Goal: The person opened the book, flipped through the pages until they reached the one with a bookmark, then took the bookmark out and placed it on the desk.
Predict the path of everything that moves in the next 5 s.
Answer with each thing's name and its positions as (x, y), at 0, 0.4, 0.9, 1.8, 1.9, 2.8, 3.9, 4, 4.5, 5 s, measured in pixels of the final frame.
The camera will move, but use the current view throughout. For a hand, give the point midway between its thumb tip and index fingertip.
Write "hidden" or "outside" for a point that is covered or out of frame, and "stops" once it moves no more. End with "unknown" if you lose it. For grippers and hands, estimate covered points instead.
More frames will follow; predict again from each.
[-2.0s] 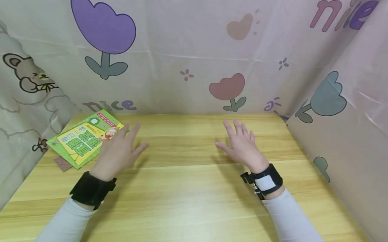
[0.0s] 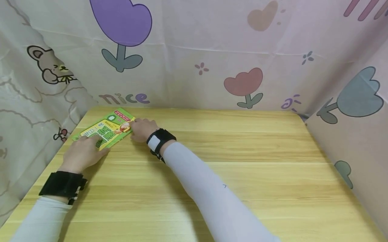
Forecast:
green paperback book: (105, 130) (106, 132) (108, 132) (134, 138) (138, 138) (180, 148) (187, 152) (187, 153) (190, 157) (203, 162)
left hand: (98, 145) (99, 147) (101, 148) (119, 150) (121, 150) (155, 153) (157, 154) (158, 154) (167, 155) (181, 160)
right hand: (124, 131) (119, 135) (126, 137) (149, 152) (151, 154) (173, 181) (196, 148) (197, 150) (204, 160) (217, 166)

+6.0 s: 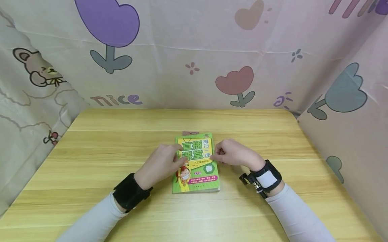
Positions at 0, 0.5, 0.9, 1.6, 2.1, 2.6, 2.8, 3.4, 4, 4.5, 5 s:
green paperback book: (196, 162) (195, 161) (196, 161) (195, 160) (196, 160) (196, 161) (197, 162) (194, 163) (183, 163) (179, 162) (180, 163)
left hand: (182, 158) (192, 166) (199, 176) (202, 181) (201, 181) (195, 167) (193, 160) (172, 150) (145, 157) (142, 161) (144, 167)
right hand: (211, 161) (209, 158) (206, 155) (204, 153) (204, 151) (207, 150) (204, 156) stops

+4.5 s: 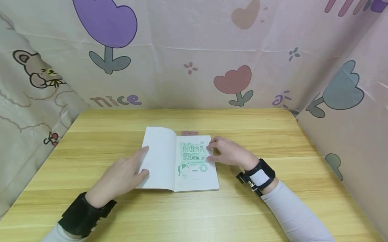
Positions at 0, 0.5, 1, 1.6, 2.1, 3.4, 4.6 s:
left hand: (141, 160) (143, 166) (150, 169) (157, 162) (159, 162) (161, 163) (158, 157)
right hand: (204, 155) (204, 154) (207, 151) (211, 153) (212, 155) (216, 146) (187, 144)

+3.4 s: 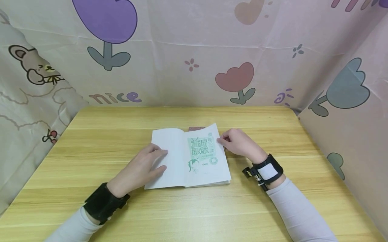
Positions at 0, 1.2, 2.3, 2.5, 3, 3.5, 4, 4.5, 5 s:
left hand: (161, 162) (159, 157) (157, 160) (157, 156) (154, 160) (147, 160) (144, 164) (144, 167) (148, 163)
right hand: (217, 145) (188, 143) (175, 156) (177, 156) (178, 159) (178, 163) (178, 167) stops

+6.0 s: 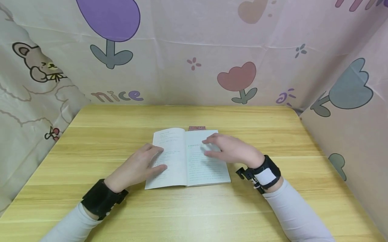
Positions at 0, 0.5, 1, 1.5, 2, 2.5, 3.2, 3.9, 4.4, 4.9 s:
right hand: (200, 150) (210, 149) (215, 156) (217, 156) (217, 155) (213, 146) (216, 146) (217, 147) (216, 142) (210, 139)

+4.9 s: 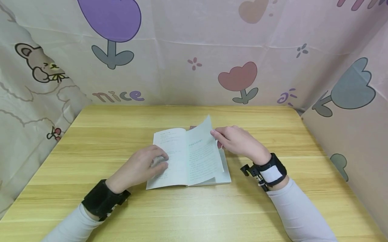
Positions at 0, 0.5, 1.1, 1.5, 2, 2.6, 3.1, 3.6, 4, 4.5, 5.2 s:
left hand: (163, 164) (163, 165) (162, 164) (163, 161) (160, 154) (158, 156) (154, 156) (148, 158) (146, 164) (148, 166) (157, 157)
right hand: (210, 139) (202, 137) (195, 141) (191, 146) (185, 153) (182, 157) (180, 162) (182, 164) (182, 167) stops

